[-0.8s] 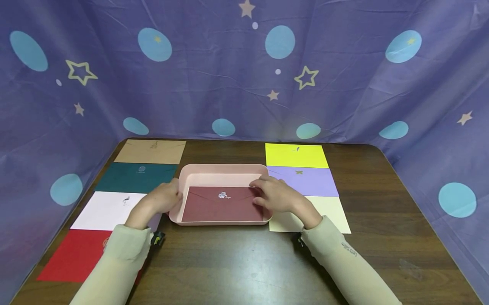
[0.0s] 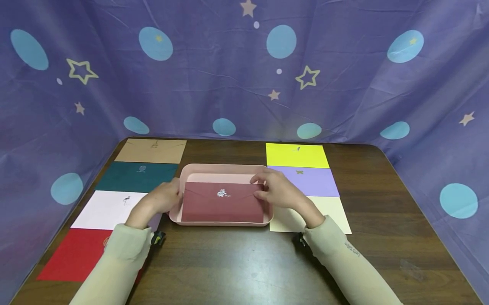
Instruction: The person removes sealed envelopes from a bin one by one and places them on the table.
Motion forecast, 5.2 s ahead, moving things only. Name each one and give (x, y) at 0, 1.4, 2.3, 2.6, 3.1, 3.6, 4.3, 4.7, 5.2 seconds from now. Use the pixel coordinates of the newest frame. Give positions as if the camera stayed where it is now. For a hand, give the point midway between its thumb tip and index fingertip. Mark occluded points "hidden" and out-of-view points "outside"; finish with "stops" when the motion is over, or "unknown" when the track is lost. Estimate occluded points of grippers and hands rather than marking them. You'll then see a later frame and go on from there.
maroon envelope: (223, 202) (227, 199) (247, 188) (258, 191) (278, 200) (300, 215) (315, 238) (314, 247) (315, 253)
right hand: (248, 189) (253, 185) (277, 178) (286, 182) (307, 191) (328, 204) (342, 224) (341, 231) (341, 236)

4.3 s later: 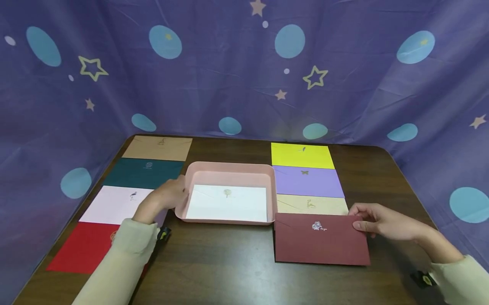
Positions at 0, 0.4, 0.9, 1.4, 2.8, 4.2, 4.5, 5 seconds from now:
maroon envelope: (320, 238) (319, 247) (320, 253) stops
right hand: (347, 225) (346, 232) (347, 237) (347, 239) (344, 240) (345, 239) (345, 240) (343, 235)

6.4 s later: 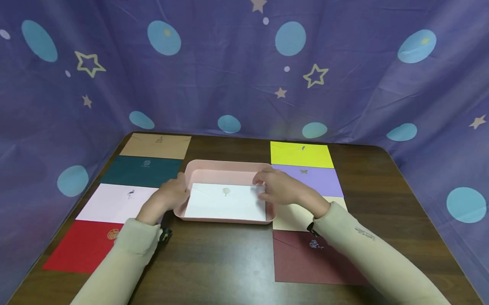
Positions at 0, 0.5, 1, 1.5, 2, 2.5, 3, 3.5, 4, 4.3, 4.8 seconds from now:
white envelope with tree emblem: (226, 202) (226, 202) (227, 201) (227, 200) (227, 199) (229, 197) (231, 192) (233, 190) (241, 180) (259, 173) (311, 154)
right hand: (251, 190) (248, 192) (249, 192) (250, 189) (252, 186) (254, 183) (258, 180) (260, 178) (272, 171) (291, 165) (340, 151)

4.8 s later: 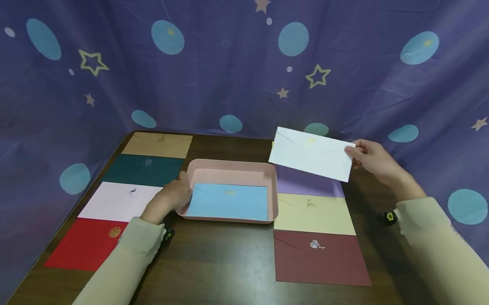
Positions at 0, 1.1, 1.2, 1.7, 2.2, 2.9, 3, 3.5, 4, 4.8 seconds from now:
white envelope with tree emblem: (313, 154) (386, 152) (387, 154) (382, 158) (379, 163) (372, 170) (371, 169) (367, 170) (367, 168) (361, 160)
right hand: (342, 151) (417, 147) (419, 147) (413, 146) (409, 148) (398, 160) (395, 161) (378, 163) (371, 163) (365, 158)

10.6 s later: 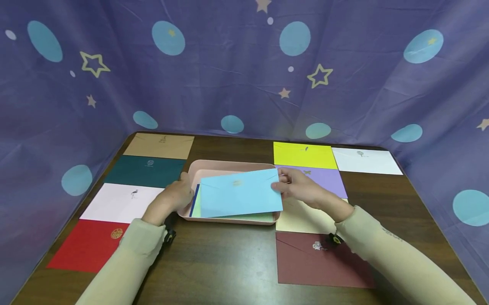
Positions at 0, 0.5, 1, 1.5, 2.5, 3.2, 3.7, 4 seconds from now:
light blue envelope: (241, 193) (260, 179) (301, 169) (344, 161) (388, 175) (385, 188) hidden hidden
right hand: (270, 186) (291, 170) (331, 160) (375, 158) (419, 169) (413, 182) unknown

